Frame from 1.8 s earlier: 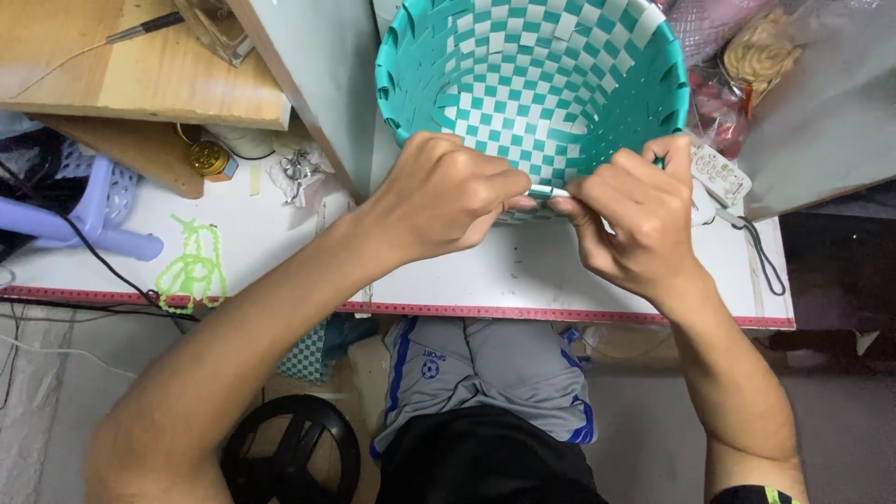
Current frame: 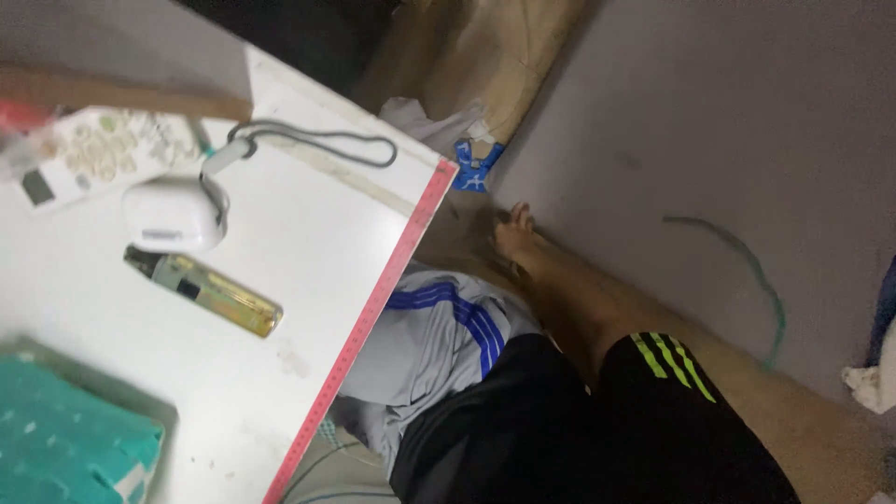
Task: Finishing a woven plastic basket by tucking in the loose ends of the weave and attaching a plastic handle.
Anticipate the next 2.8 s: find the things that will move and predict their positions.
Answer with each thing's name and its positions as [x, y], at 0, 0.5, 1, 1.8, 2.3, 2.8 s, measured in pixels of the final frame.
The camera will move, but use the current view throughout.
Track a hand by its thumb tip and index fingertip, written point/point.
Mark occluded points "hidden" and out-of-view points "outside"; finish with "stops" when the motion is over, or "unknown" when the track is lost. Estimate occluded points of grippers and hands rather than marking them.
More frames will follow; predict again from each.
teal and white woven basket: [70, 441] [70, 441] [70, 441] [70, 441] [70, 441] [33, 400]
short teal plastic strip: [752, 262] [767, 256] [732, 197] outside outside outside
right hand: [490, 233]/[504, 211] [631, 213]/[641, 215] [605, 214]/[601, 204] outside outside outside

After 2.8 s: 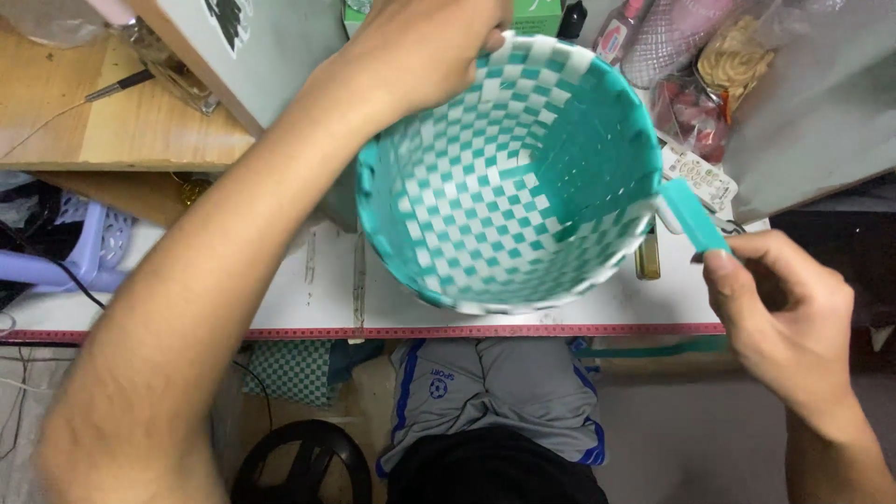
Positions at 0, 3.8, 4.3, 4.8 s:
teal and white woven basket: [508, 175] hidden hidden [332, 174]
short teal plastic strip: [703, 231] outside stops
right hand: [716, 254]/[708, 267] [545, 340]/[533, 342] [524, 294]/[514, 295] [564, 335]/[562, 324]

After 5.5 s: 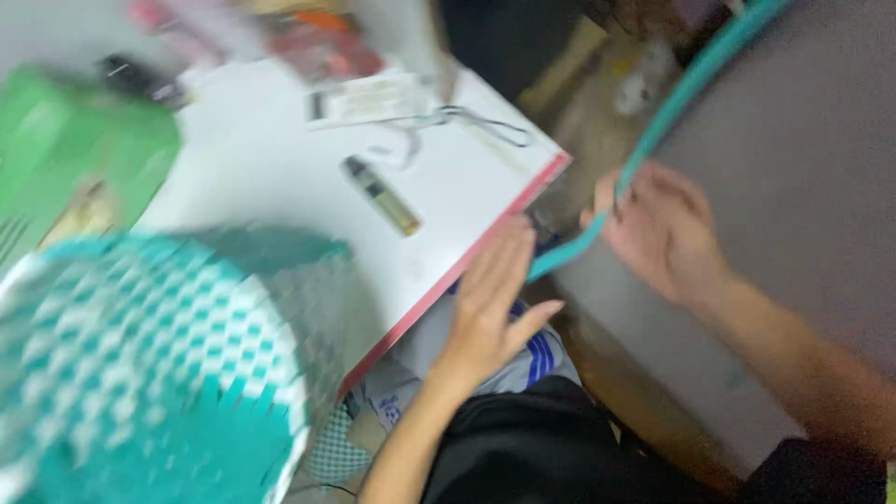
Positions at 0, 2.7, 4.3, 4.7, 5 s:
long teal plastic strip: [651, 140] [442, 436] [420, 447] [361, 473] outside
left hand: [566, 300]/[533, 233] [374, 477]/[381, 462] outside/[352, 472] outside outside
right hand: [631, 184]/[633, 210] outside [260, 419]/[213, 382] outside outside

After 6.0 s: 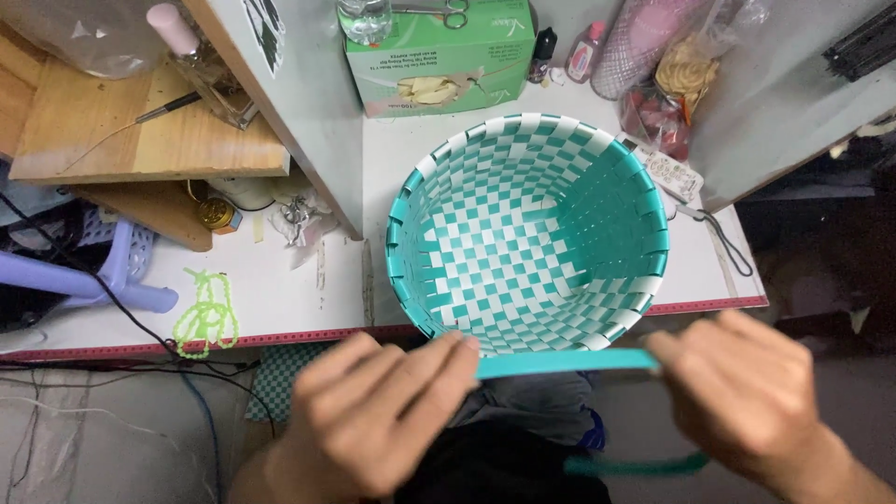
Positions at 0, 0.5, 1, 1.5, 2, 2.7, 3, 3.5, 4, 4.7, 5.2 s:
teal and white woven basket: [526, 238] [526, 234] [520, 206] [522, 206] [522, 206] [525, 215] [527, 217] stops
long teal plastic strip: [616, 360] [684, 343] [667, 314] [676, 302] [677, 301] [689, 299] [693, 303] [683, 307] [702, 293] stops
left hand: [475, 371]/[472, 345] [501, 136]/[512, 95] [477, 107]/[495, 91] [485, 107]/[509, 84] [481, 101]/[505, 85] [482, 106]/[496, 100] [493, 114]/[501, 96] [492, 114]/[498, 105] [488, 114]/[495, 115] [479, 121]/[498, 105] [482, 117]/[498, 100]
right hand: [670, 356]/[649, 350] [613, 151]/[637, 162] [587, 120]/[604, 129] [572, 116]/[572, 111] [552, 125]/[574, 134] [536, 128]/[559, 150] [528, 136]/[554, 161] [540, 130]/[554, 157] [535, 114]/[550, 134] [549, 128]/[548, 140] [538, 127]/[541, 142]

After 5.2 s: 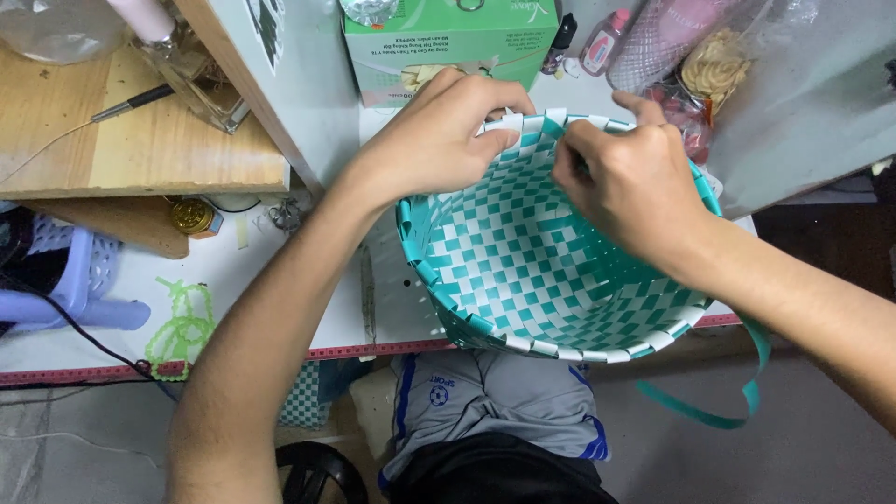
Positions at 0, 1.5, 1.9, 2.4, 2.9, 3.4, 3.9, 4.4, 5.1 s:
teal and white woven basket: [556, 241] [574, 231] [573, 231] [568, 220] [574, 230] [571, 239] [576, 251] [574, 254] [576, 263]
long teal plastic strip: [762, 346] [777, 296] [773, 302] [760, 323] [791, 323] [760, 332] [744, 331] [740, 345] [724, 336]
left hand: [514, 132]/[530, 110] [504, 124]/[505, 138] [515, 136]/[546, 112] [517, 125]/[541, 107] [507, 131]/[526, 113] [526, 132]/[516, 146] [519, 144]/[519, 131] [507, 142]/[515, 149] [524, 155]/[536, 158]
right hand: [576, 143]/[579, 162] [567, 116]/[585, 136] [553, 116]/[583, 125] [599, 122]/[614, 146] [595, 149]/[624, 183] [583, 141]/[630, 150] [548, 135]/[567, 131] [547, 147]/[571, 144] [551, 173]/[569, 153]

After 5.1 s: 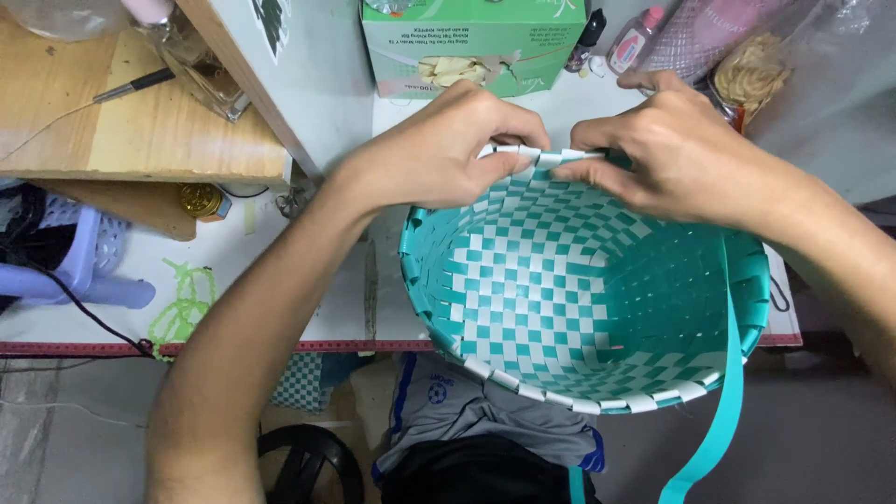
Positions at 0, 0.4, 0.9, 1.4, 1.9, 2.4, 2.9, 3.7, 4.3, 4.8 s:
teal and white woven basket: [582, 277] [584, 285] [582, 278] [586, 287] [581, 288] [591, 301] [596, 308] [593, 315] [599, 315] [607, 320]
long teal plastic strip: [734, 367] [734, 374] [733, 368] [738, 374] [717, 371] [722, 389] [722, 394] [716, 393] [727, 401] [745, 401]
left hand: [535, 162]/[548, 165] [521, 160]/[539, 177] [526, 168]/[549, 176] [553, 180]/[529, 184] [534, 160]/[566, 150] [514, 170]/[548, 172] [546, 166]/[551, 171] [539, 169]/[562, 167] [549, 160]/[568, 163] [557, 168]/[591, 182]
right hand: [564, 181]/[584, 160] [566, 178]/[591, 159] [568, 176]/[581, 166] [565, 165]/[582, 151] [605, 171]/[613, 159] [616, 181]/[652, 179] [570, 168]/[594, 156] [573, 172]/[596, 172] [603, 148]/[617, 171] [592, 183]/[603, 181]

